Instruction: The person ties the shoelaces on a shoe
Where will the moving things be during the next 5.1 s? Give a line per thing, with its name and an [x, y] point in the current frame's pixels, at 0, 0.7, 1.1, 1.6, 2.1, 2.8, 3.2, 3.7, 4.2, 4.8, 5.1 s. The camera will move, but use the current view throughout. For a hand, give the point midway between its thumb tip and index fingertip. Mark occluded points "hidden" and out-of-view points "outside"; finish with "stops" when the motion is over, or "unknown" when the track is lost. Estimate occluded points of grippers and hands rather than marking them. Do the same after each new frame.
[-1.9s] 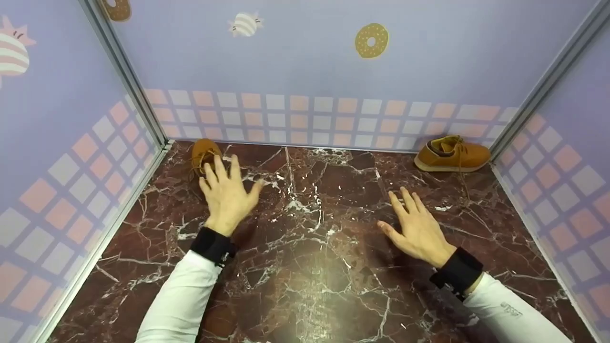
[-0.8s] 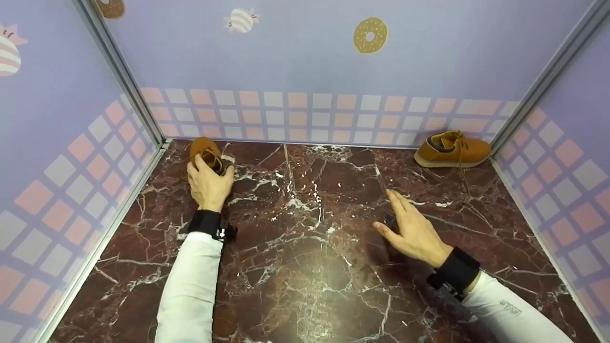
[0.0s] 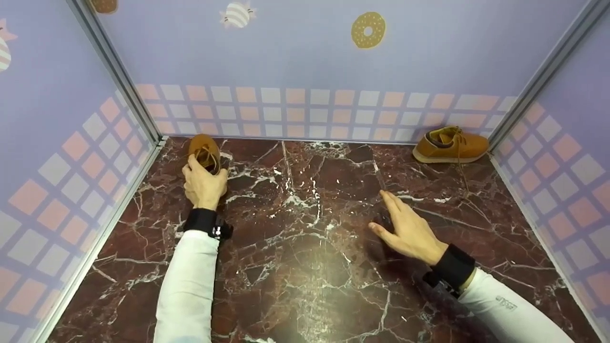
tan leather shoe: [204, 155] [225, 160] [243, 162] [272, 170] [296, 181] [333, 207] [337, 219] [337, 230] stops
brown shoelace: [204, 151] [225, 153] [242, 156] [272, 164] [297, 175] [334, 199] [339, 207] stops
left hand: [205, 157] [227, 162] [243, 166] [271, 176] [297, 189] [335, 221] [344, 233] [322, 220] [319, 212] [317, 194] [320, 186]
right hand: [373, 204] [364, 204] [362, 205] [358, 208] [354, 212] [349, 216] [352, 219] [353, 220] [348, 219] [353, 207] [363, 196]

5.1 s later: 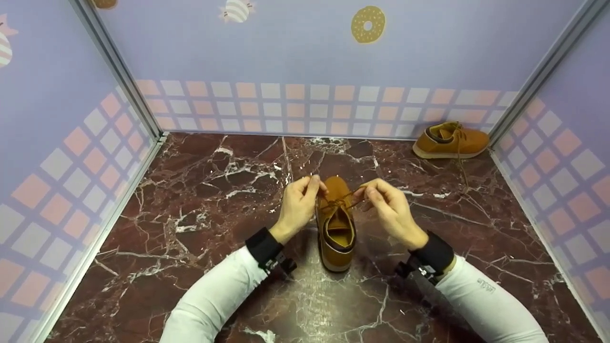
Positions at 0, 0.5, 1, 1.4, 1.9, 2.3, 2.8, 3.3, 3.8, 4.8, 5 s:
brown shoelace: [338, 203] [341, 202] [350, 197] [357, 181] [330, 163] [347, 184] [344, 187] [346, 185] [343, 186] [346, 188] [348, 191]
left hand: [319, 180] [334, 170] [349, 179] [352, 188] [350, 187] [343, 178] [341, 175] [338, 173] [336, 174] [341, 184] [343, 187]
right hand: [362, 190] [375, 177] [373, 169] [354, 159] [329, 166] [349, 163] [349, 188] [350, 184] [343, 184] [340, 200] [339, 204]

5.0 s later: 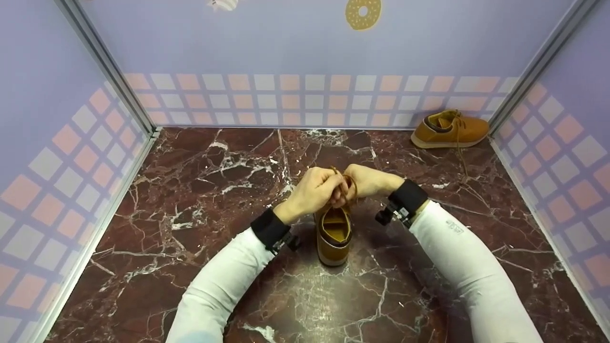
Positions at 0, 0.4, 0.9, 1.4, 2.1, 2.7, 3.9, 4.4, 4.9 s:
brown shoelace: [345, 184] [339, 181] [336, 175] [334, 193] [334, 202] stops
left hand: [340, 181] [337, 173] [328, 158] [294, 146] [274, 170] [281, 153] [313, 202] [314, 204] [323, 190]
right hand: [337, 197] [340, 185] [365, 140] [389, 129] [383, 179] [373, 169] [351, 207] stops

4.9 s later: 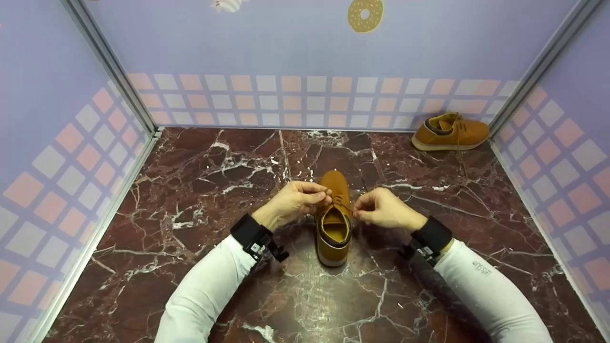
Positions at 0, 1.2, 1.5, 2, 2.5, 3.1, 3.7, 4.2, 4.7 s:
right hand: [351, 212] [355, 207] [356, 201] [355, 193] [352, 183] [340, 166] [316, 156] [304, 170] [330, 174]

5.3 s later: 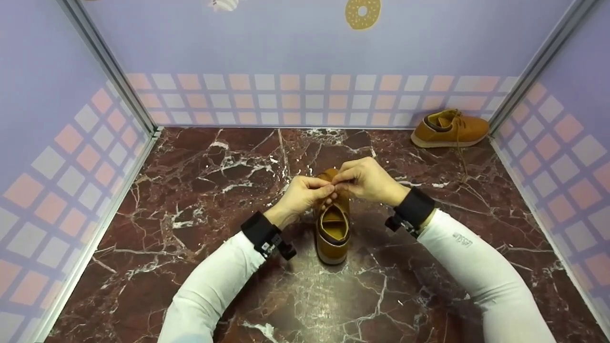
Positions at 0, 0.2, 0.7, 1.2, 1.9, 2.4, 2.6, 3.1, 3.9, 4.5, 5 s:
brown shoelace: [335, 192] [333, 192] [331, 193] [330, 193] [332, 193] [332, 197] [335, 197] [347, 191] [359, 201] [340, 198] [339, 197]
left hand: [334, 185] [326, 175] [318, 168] [316, 174] [298, 181] [323, 198] [334, 185] [341, 177] [343, 203] [335, 189] [333, 186]

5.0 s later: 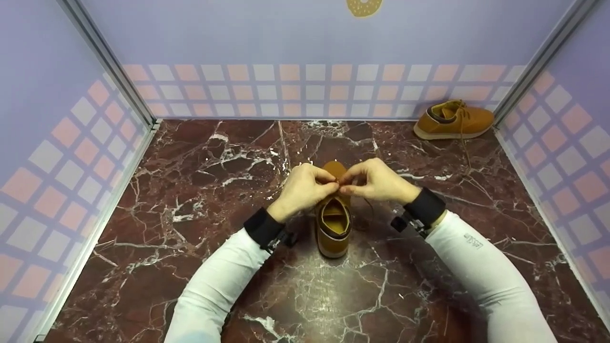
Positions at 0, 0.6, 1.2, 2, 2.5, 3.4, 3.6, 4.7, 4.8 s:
right hand: [337, 184] [347, 192] [350, 180] [334, 186] [335, 186] [336, 178] [338, 172] [342, 177] [344, 178]

